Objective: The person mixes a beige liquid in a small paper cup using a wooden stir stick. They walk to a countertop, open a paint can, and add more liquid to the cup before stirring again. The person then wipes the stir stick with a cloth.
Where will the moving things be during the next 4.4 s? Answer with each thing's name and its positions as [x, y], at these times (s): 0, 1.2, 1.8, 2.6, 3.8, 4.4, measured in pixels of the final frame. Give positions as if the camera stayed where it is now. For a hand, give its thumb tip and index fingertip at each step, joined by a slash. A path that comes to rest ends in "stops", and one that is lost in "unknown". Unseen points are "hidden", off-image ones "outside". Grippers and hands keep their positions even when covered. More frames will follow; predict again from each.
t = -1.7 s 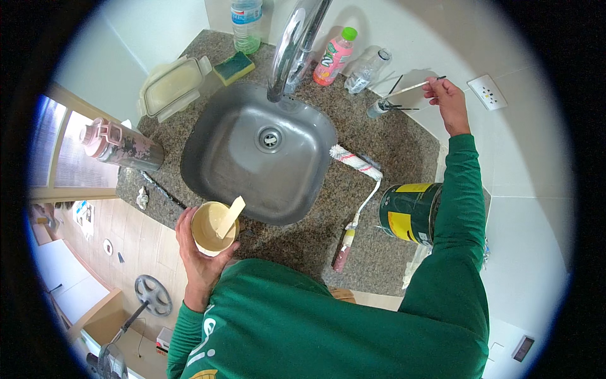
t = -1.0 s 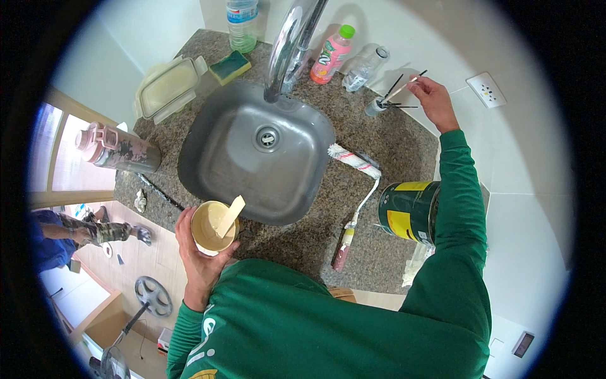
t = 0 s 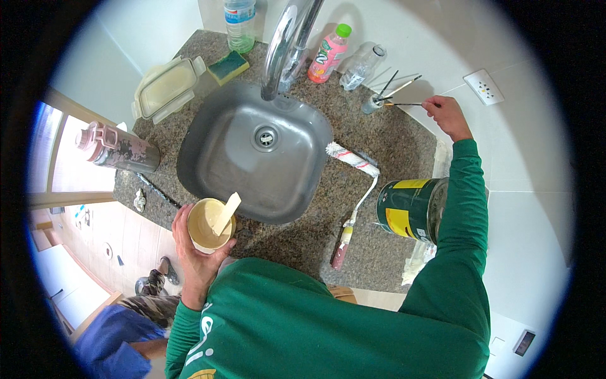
small paper cup: [211, 226] [238, 218] [184, 221] [222, 263] [301, 282] [296, 280]
wooden stir stick: [226, 213] [259, 208] [198, 209] [238, 257] [315, 274] [311, 273]
thin dark-handled paintbrush: [406, 104] [439, 116] [302, 203] [429, 289] [427, 280] [430, 281]
left hand: [235, 241]/[191, 206] [259, 240]/[219, 201] [201, 237]/[170, 201] [234, 282]/[212, 242] [309, 299]/[294, 259] [306, 297]/[290, 258]
right hand: [424, 104]/[425, 108] [457, 118]/[457, 122] [335, 216]/[332, 207] [420, 297]/[424, 291] [430, 286]/[428, 283] [432, 278]/[432, 276]

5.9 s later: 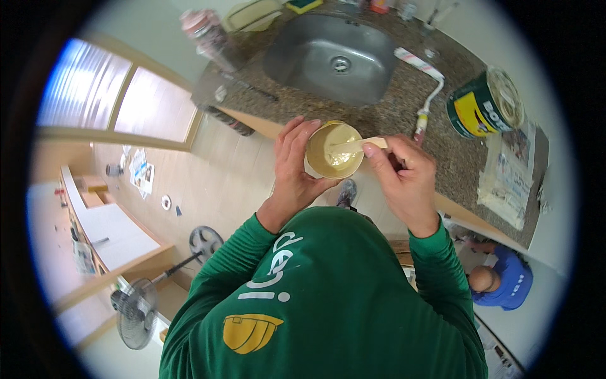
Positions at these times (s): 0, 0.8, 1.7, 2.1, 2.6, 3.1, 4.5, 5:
small paper cup: [334, 150] [210, 179] [185, 186] [181, 178] [165, 172] [141, 188] [97, 194] [91, 198]
wooden stir stick: [360, 146] [210, 180] [173, 195] [171, 188] [158, 177] [134, 195] [88, 188] [87, 200]
thin dark-handled paintbrush: [399, 163] [229, 179] [184, 194] [179, 184] [164, 171] [135, 185] [89, 182] [86, 195]
left hand: [343, 172]/[320, 123] [229, 192]/[189, 169] [202, 194]/[167, 180] [196, 185]/[165, 173] [181, 176]/[151, 170] [154, 189]/[131, 189] [102, 190]/[92, 197] [96, 197]/[87, 202]
right hand: [367, 152]/[371, 143] [210, 179]/[215, 178] [174, 195]/[175, 191] [175, 187]/[172, 185] [163, 172]/[157, 176] [135, 188]/[132, 191] [90, 188]/[89, 187] [87, 201]/[87, 198]

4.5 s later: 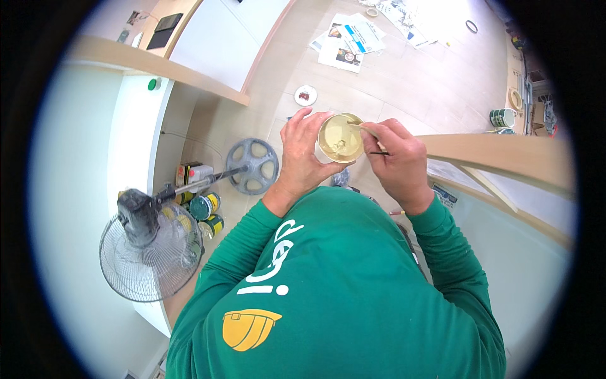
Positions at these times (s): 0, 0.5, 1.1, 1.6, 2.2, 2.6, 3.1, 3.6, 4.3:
small paper cup: [340, 138] [326, 64] [302, 27] [316, 22] [319, 27] [319, 26] [319, 27] [323, 25] [325, 24]
wooden stir stick: [361, 127] [322, 62] [318, 18] [308, 20] [328, 20] [307, 27] [329, 13] [327, 21] [331, 20]
thin dark-handled paintbrush: [379, 153] [340, 72] [336, 24] [331, 26] [349, 23] [321, 39] [353, 22] [348, 28] [352, 29]
left hand: [347, 159]/[332, 114] [328, 88]/[315, 42] [308, 46]/[290, 9] [323, 43]/[304, 6] [324, 47]/[308, 9] [323, 46]/[307, 10] [325, 44]/[308, 9] [327, 46]/[310, 7] [329, 46]/[313, 5]
right hand: [362, 141]/[364, 134] [321, 67]/[329, 70] [318, 23]/[319, 20] [314, 24]/[315, 21] [332, 22]/[332, 19] [311, 33]/[308, 26] [339, 18]/[338, 14] [328, 28]/[328, 23] [331, 25]/[332, 23]

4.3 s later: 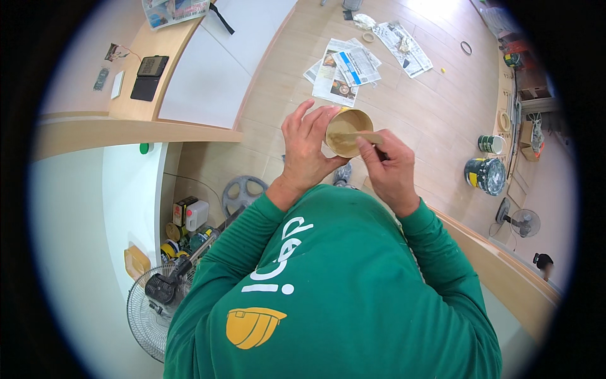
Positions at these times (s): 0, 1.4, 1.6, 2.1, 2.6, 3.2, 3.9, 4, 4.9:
small paper cup: [348, 132] [346, 142] [347, 142] [352, 144] [351, 143] [350, 142] [353, 146] [353, 146] [349, 144]
wooden stir stick: [358, 136] [373, 162] [376, 155] [376, 146] [372, 138] [359, 156] [356, 154] [361, 151] [366, 141]
thin dark-handled paintbrush: [381, 154] [407, 181] [412, 171] [401, 159] [394, 152] [382, 169] [376, 169] [381, 165] [384, 160]
left hand: [348, 153]/[338, 108] [351, 165]/[336, 122] [353, 165]/[336, 121] [355, 164]/[342, 121] [353, 162]/[342, 120] [351, 162]/[340, 119] [352, 166]/[345, 123] [352, 165]/[345, 123] [350, 164]/[339, 121]
right hand: [358, 145]/[359, 140] [381, 171]/[378, 161] [382, 161]/[377, 164] [379, 152]/[381, 151] [374, 145]/[375, 143] [365, 161]/[366, 158] [363, 158]/[362, 153] [365, 158]/[365, 152] [369, 150]/[368, 144]

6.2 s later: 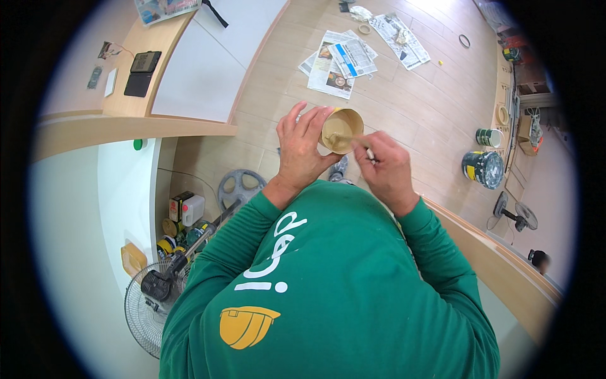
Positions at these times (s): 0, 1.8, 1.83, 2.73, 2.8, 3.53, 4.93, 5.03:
wooden stir stick: [347, 140] [360, 118] [351, 127] [367, 128] [363, 125] [351, 145] [352, 142] [346, 148]
thin dark-handled paintbrush: [371, 158] [379, 147] [367, 157] [387, 145] [382, 148] [372, 160] [366, 166] [364, 169]
right hand: [356, 146]/[356, 141] [364, 135]/[365, 129] [360, 140]/[361, 133] [368, 137]/[370, 134] [367, 138]/[369, 135] [354, 152]/[357, 150] [358, 149]/[360, 146] [354, 153]/[356, 149]

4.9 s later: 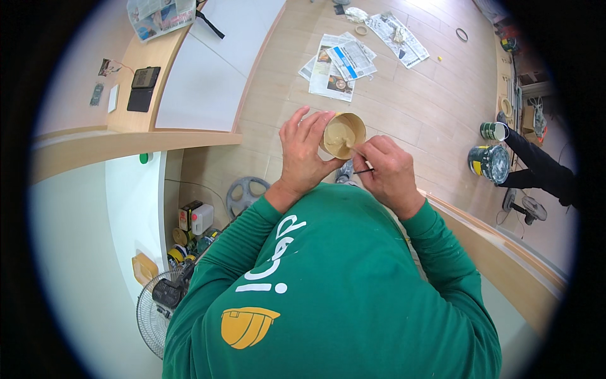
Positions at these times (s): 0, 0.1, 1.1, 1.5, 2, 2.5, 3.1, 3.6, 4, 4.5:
small paper cup: [344, 135] [342, 134] [343, 133] [345, 134] [346, 136] [346, 133] [346, 132] [343, 127] [341, 116] [369, 74]
wooden stir stick: [349, 148] [344, 154] [347, 147] [356, 141] [361, 143] [366, 135] [356, 148] [348, 145] [359, 119] [388, 69]
thin dark-handled paintbrush: [365, 171] [363, 174] [373, 170] [380, 153] [381, 156] [388, 160] [369, 173] [375, 166] [383, 139] [405, 88]
left hand: [345, 155]/[332, 112] [342, 156]/[332, 112] [342, 153]/[332, 110] [343, 155]/[334, 112] [343, 155]/[335, 113] [343, 153]/[334, 110] [343, 149]/[334, 108] [343, 149]/[330, 106] [340, 139]/[328, 93] [370, 95]/[360, 52]
right hand: [356, 154]/[357, 151] [352, 159]/[354, 154] [357, 157]/[357, 152] [356, 154]/[358, 150] [365, 148]/[369, 144] [371, 147]/[373, 141] [358, 156]/[361, 152] [354, 154]/[358, 148] [359, 131]/[360, 125] [391, 81]/[392, 78]

